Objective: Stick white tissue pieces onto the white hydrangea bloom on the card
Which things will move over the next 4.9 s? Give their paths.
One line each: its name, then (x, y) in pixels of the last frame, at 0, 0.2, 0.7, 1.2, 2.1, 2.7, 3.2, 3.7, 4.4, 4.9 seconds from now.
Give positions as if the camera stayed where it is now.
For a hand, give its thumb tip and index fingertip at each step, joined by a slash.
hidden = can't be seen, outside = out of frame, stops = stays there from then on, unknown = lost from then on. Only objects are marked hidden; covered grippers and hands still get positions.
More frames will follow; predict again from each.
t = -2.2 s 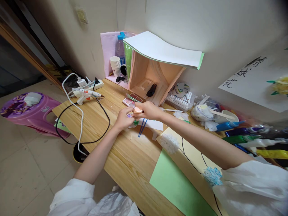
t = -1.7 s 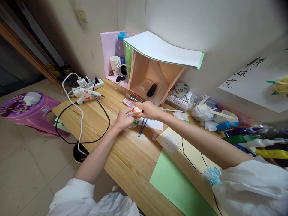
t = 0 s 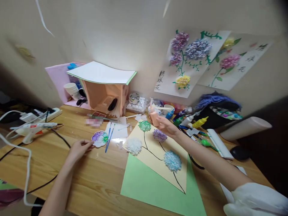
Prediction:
peach paint bottle: (154, 117) (169, 119) (168, 120) stops
flower-shaped paint palette: (99, 139) (105, 137) (121, 132) (102, 127) (97, 133) (131, 137) (136, 140) stops
blue paintbrush: (110, 138) (110, 138) (110, 138) (110, 138) (111, 146) (164, 139) (162, 145) (159, 145) (157, 144) (156, 144)
right hand: (156, 119)/(151, 116) (168, 120)/(165, 115) (165, 123)/(168, 120) (162, 129)/(162, 132) (112, 137)/(113, 139) (159, 139)/(155, 139) (155, 145)/(151, 146) (152, 145)/(150, 146) stops

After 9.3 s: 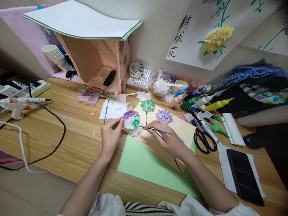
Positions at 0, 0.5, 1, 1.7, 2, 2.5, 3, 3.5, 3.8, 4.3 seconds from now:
flower-shaped paint palette: (131, 120) (132, 120) (132, 121) (131, 120) (132, 120) (132, 121) (133, 121) (130, 120) (108, 115) (107, 114)
blue paintbrush: (157, 130) (158, 130) (159, 128) (163, 126) (165, 127) (169, 128) (172, 122) (174, 119) (170, 126) (128, 121)
left hand: (125, 119)/(125, 117) (125, 120)/(124, 117) (125, 120)/(125, 117) (124, 118)/(124, 116) (125, 118)/(124, 117) (125, 118)/(125, 117) (125, 118)/(124, 117) (122, 117)/(121, 116) (104, 113)/(105, 114) (104, 113)/(105, 111)
right hand: (151, 130)/(145, 130) (152, 129)/(145, 130) (152, 128)/(146, 129) (156, 126)/(151, 127) (158, 127)/(154, 127) (161, 128)/(156, 128) (163, 122)/(159, 124) (167, 118)/(162, 120) (167, 124)/(160, 124) (128, 132)/(123, 127)

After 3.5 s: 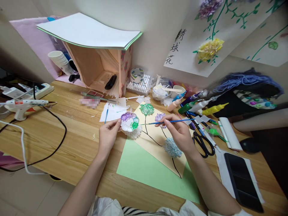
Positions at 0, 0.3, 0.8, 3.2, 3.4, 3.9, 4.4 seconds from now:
flower-shaped paint palette: (130, 122) (109, 118) (108, 117) (115, 120) stops
blue paintbrush: (171, 122) (168, 128) (128, 124) (109, 119) stops
dark gray paint bottle: hidden hidden hidden (220, 100) (216, 96) (205, 89) (169, 109)
left hand: (122, 120)/(121, 119) (105, 116)/(105, 116) (105, 116)/(105, 114) (150, 120)/(140, 129) (187, 128)/(174, 138) (168, 129)/(160, 139) (166, 124)/(164, 104)
right hand: (164, 121)/(160, 123) (165, 127)/(158, 127) (128, 133)/(123, 129) (233, 92)/(226, 91) (208, 87)/(207, 86) (207, 86)/(210, 84) (176, 100)/(190, 101)

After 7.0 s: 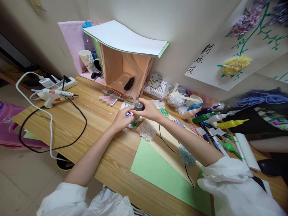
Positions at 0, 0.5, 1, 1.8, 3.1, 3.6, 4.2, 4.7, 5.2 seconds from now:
flower-shaped paint palette: (133, 121) (133, 121) (133, 121) (130, 120) (130, 120) (130, 120) (132, 123) (147, 111) (215, 111)
blue paintbrush: (125, 117) (125, 117) (125, 117) (125, 117) (125, 117) (125, 115) (201, 137) (255, 135) (242, 127)
dark gray paint bottle: (139, 107) (138, 109) (138, 109) (142, 108) (99, 110) stops
left hand: (135, 116)/(138, 111) (132, 117)/(135, 118) (131, 118)/(133, 119) (133, 111)/(136, 106) (103, 112)/(99, 109) (100, 124)/(100, 124) (126, 121)/(124, 125) (132, 110)/(127, 113) (181, 109)/(174, 112)
right hand: (131, 111)/(142, 108) (130, 113)/(139, 110) (131, 113)/(140, 110) (136, 107)/(146, 106) (119, 131)/(121, 132) (117, 131)/(121, 133) (203, 142)/(212, 141) (272, 138)/(286, 144) (265, 128)/(281, 129)

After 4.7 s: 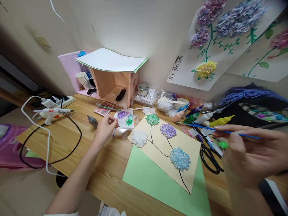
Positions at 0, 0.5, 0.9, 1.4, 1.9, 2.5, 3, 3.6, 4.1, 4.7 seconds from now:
flower-shaped paint palette: (125, 119) (177, 113) (175, 112) (176, 112) (175, 113) (176, 113) (176, 115) stops
blue paintbrush: (218, 130) (209, 124) (200, 122) (204, 125) (200, 127) (198, 125) stops
left hand: (120, 119)/(116, 122) (161, 113)/(156, 116) (161, 113)/(156, 117) (161, 114)/(156, 117) stops
right hand: (227, 131)/(236, 135) (221, 123)/(231, 122) (198, 123)/(195, 117) (196, 125)/(192, 123) (193, 127)/(188, 125) stops

